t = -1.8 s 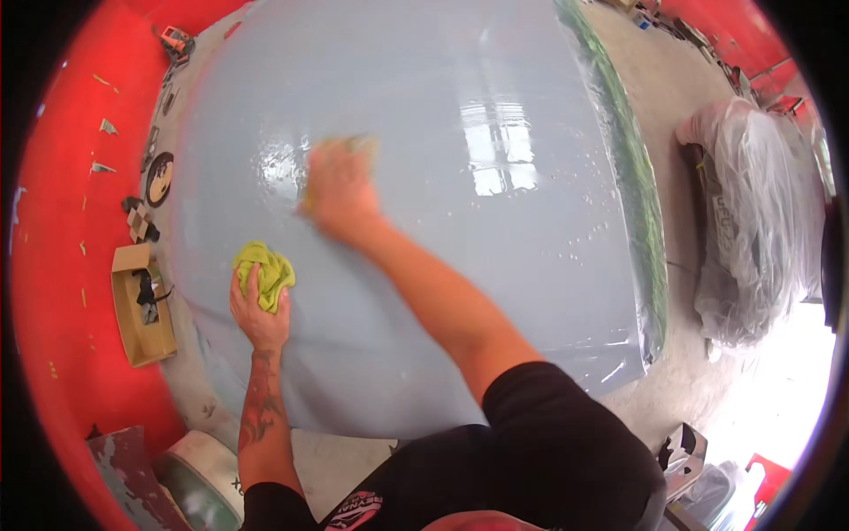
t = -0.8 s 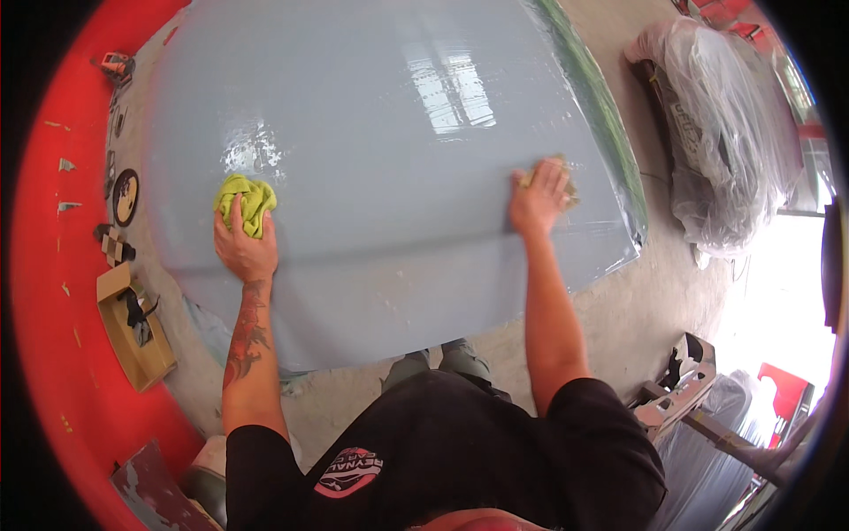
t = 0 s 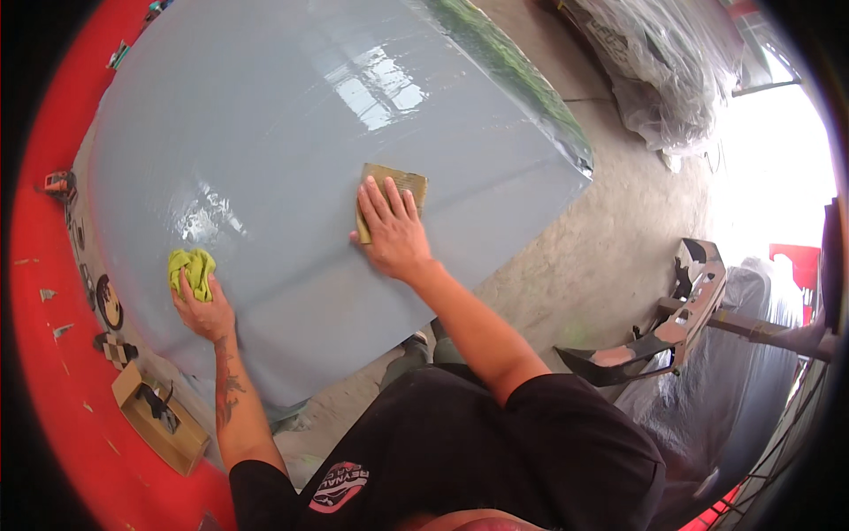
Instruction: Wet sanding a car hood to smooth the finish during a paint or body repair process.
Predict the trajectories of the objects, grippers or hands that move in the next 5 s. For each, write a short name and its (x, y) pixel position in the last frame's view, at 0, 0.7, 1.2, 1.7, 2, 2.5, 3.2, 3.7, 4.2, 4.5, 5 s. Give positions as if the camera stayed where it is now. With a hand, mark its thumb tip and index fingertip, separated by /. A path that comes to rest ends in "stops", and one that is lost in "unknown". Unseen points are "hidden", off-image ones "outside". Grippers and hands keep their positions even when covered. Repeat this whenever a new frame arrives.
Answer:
yellow-green cloth: (192, 271) (193, 268) (186, 281) (188, 279) (189, 276) (192, 268) (194, 283) (195, 289) (196, 289) (193, 294) (195, 297)
tan sanding pad: (391, 200) (464, 78) (509, 131) (529, 147) (395, 105) (448, 46) (378, 38) (311, 29) (176, 154) outside (423, 43)
left hand: (207, 273)/(180, 267) (206, 275)/(179, 268) (201, 284)/(175, 278) (204, 278)/(176, 280) (206, 273)/(179, 276) (209, 272)/(180, 273) (214, 279)/(183, 279) (214, 291)/(183, 289) (216, 293)/(186, 289) (213, 298)/(183, 295) (214, 301)/(185, 296)
right hand: (362, 223)/(376, 178) (431, 83)/(459, 62) (474, 130)/(501, 108) (488, 148)/(510, 119) (357, 127)/(383, 88) (386, 67)/(405, 43) (339, 52)/(364, 23) (284, 55)/(287, 32) (175, 174)/(163, 155) (326, 1)/outside (395, 63)/(403, 31)

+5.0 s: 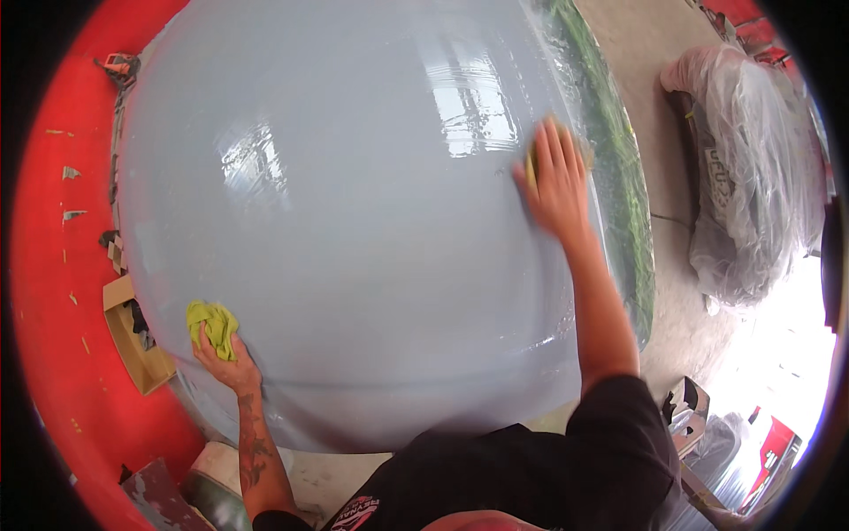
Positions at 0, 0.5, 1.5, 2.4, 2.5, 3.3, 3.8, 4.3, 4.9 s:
yellow-green cloth: (212, 327) (211, 313) (212, 295) (215, 301) (217, 302) (216, 307) (216, 315) (227, 307) (224, 313)
tan sanding pad: (557, 158) (573, 206) (477, 273) (325, 263) (452, 212) (547, 180) (421, 162) (256, 203) (259, 129)
left hand: (231, 336)/(201, 323) (230, 322)/(199, 311) (233, 300)/(199, 288) (236, 308)/(204, 296) (234, 311)/(202, 299) (233, 315)/(203, 302) (241, 324)/(207, 310) (250, 321)/(215, 304) (251, 327)/(217, 306)
right hand: (515, 166)/(542, 127) (530, 209)/(565, 175) (428, 273)/(478, 246) (304, 292)/(309, 245) (400, 230)/(430, 186) (479, 173)/(528, 145) (379, 188)/(399, 143) (240, 239)/(240, 190) (230, 156)/(250, 113)

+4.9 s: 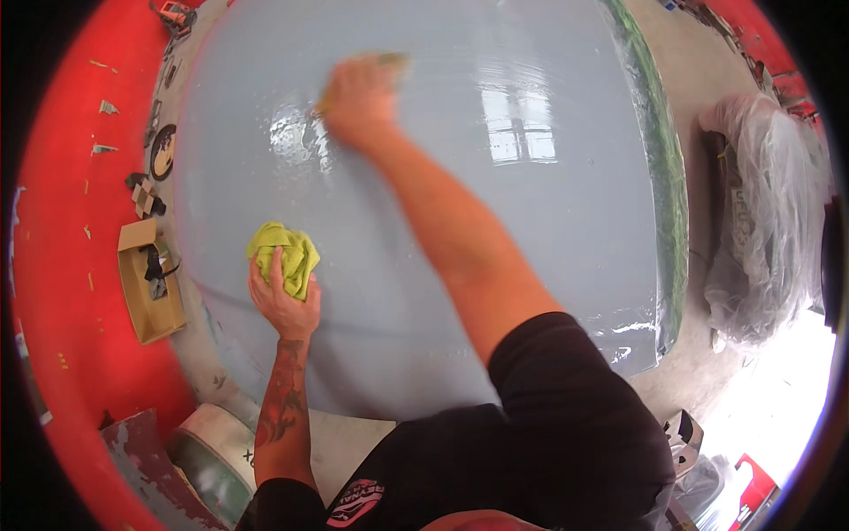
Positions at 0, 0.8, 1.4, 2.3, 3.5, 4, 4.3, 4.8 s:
yellow-green cloth: (284, 256) (278, 258) (279, 255) (282, 243) (274, 236) (272, 238) stops
tan sanding pad: (361, 82) (337, 116) (487, 112) (388, 262) (518, 300) (590, 309) (638, 302) (620, 185)
left hand: (309, 276)/(279, 247) (302, 278)/(271, 248) (302, 274)/(272, 246) (301, 258)/(273, 233) (294, 249)/(265, 225) (290, 251)/(262, 228) stops
right hand: (326, 101)/(354, 66) (321, 133)/(335, 92) (442, 118)/(481, 85) (363, 292)/(375, 246) (492, 295)/(532, 273) (563, 297)/(596, 284) (613, 292)/(641, 283) (591, 178)/(621, 163)

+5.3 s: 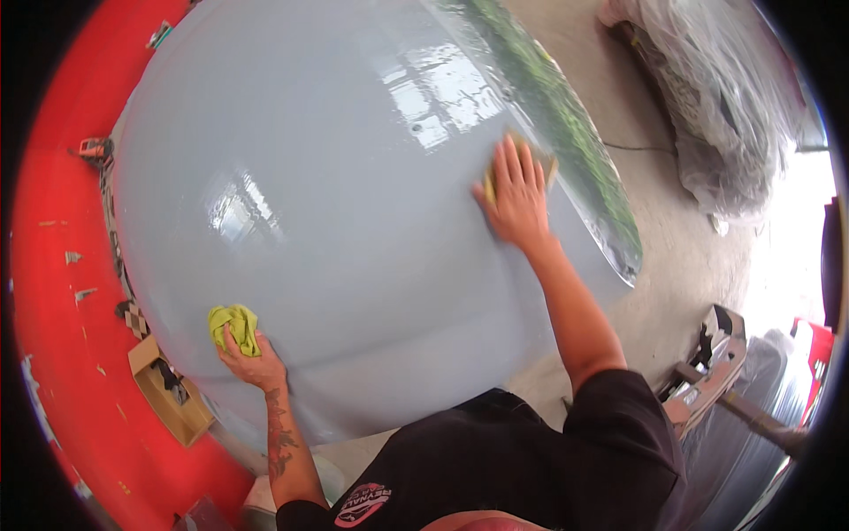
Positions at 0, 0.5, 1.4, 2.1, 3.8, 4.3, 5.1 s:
yellow-green cloth: (233, 327) (240, 333) (242, 327) (242, 330) (265, 343) (261, 344) (286, 358)
tan sanding pad: (520, 169) (461, 112) (451, 235) (436, 201) (485, 320) (388, 343) (532, 335)
left hand: (254, 332)/(223, 325) (259, 340)/(227, 330) (263, 337)/(230, 326) (265, 339)/(231, 327) (292, 352)/(265, 329) (287, 366)/(261, 332) (303, 384)/(290, 356)
right hand: (478, 185)/(504, 146) (429, 143)/(436, 96) (427, 275)/(420, 225) (412, 240)/(403, 190) (430, 325)/(459, 293) (359, 362)/(370, 329) (475, 337)/(507, 318)

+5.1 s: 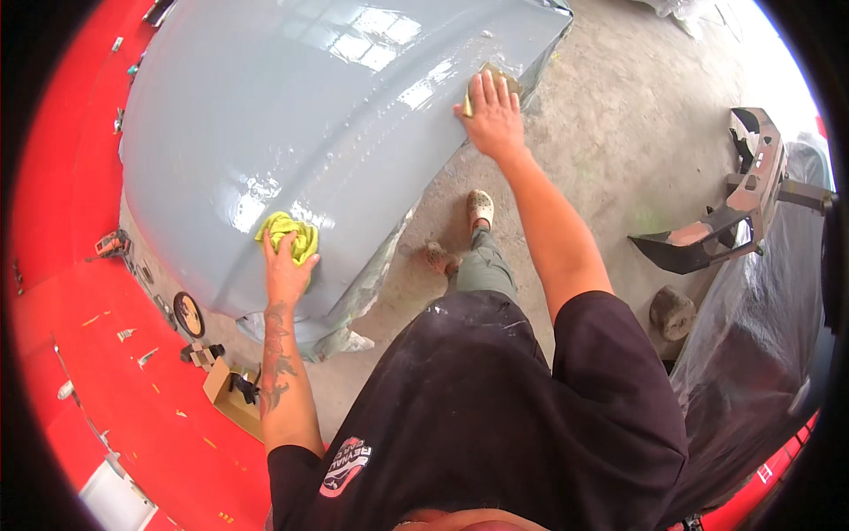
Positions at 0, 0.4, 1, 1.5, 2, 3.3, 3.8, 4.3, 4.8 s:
yellow-green cloth: (288, 236) (314, 212) (313, 212) (313, 217) (311, 221) (311, 225) (319, 217) (319, 215) (296, 259)
tan sanding pad: (492, 92) (436, 143) (476, 73) (380, 139) (458, 71) (514, 51) (413, 110) (359, 167) (392, 139)
left hand: (314, 258)/(292, 234) (335, 236)/(313, 208) (331, 227)/(319, 175) (329, 234)/(318, 180) (329, 236)/(317, 181) (329, 240)/(315, 183) (336, 237)/(311, 187) (351, 225)/(312, 207) (318, 254)/(287, 246)
right hand: (440, 120)/(459, 90) (407, 166)/(417, 131) (446, 86)/(460, 58) (372, 162)/(365, 128) (427, 76)/(443, 50) (484, 53)/(504, 31) (396, 130)/(396, 93) (362, 191)/(347, 160) (374, 171)/(370, 132)

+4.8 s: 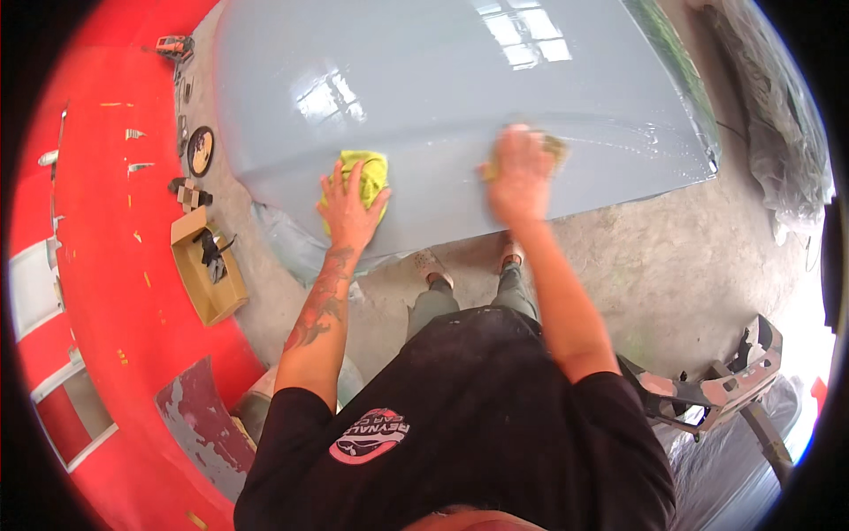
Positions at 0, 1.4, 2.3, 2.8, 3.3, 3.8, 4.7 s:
yellow-green cloth: (358, 182) (316, 383) (355, 419) (357, 419) (385, 436) (343, 404) (345, 408)
tan sanding pad: (524, 154) (393, 240) (399, 225) (389, 235) (509, 189) (330, 186) (281, 169)
left hand: (381, 193)/(358, 164) (315, 377)/(311, 373) (350, 409)/(347, 406) (350, 410)/(347, 406) (377, 424)/(375, 424) (341, 396)/(340, 395) (340, 401)/(337, 398)
right hand: (488, 165)/(511, 132) (382, 271)/(365, 239) (388, 262)/(378, 221) (378, 269)/(365, 231) (478, 216)/(481, 174) (336, 218)/(315, 194) (290, 185)/(272, 182)

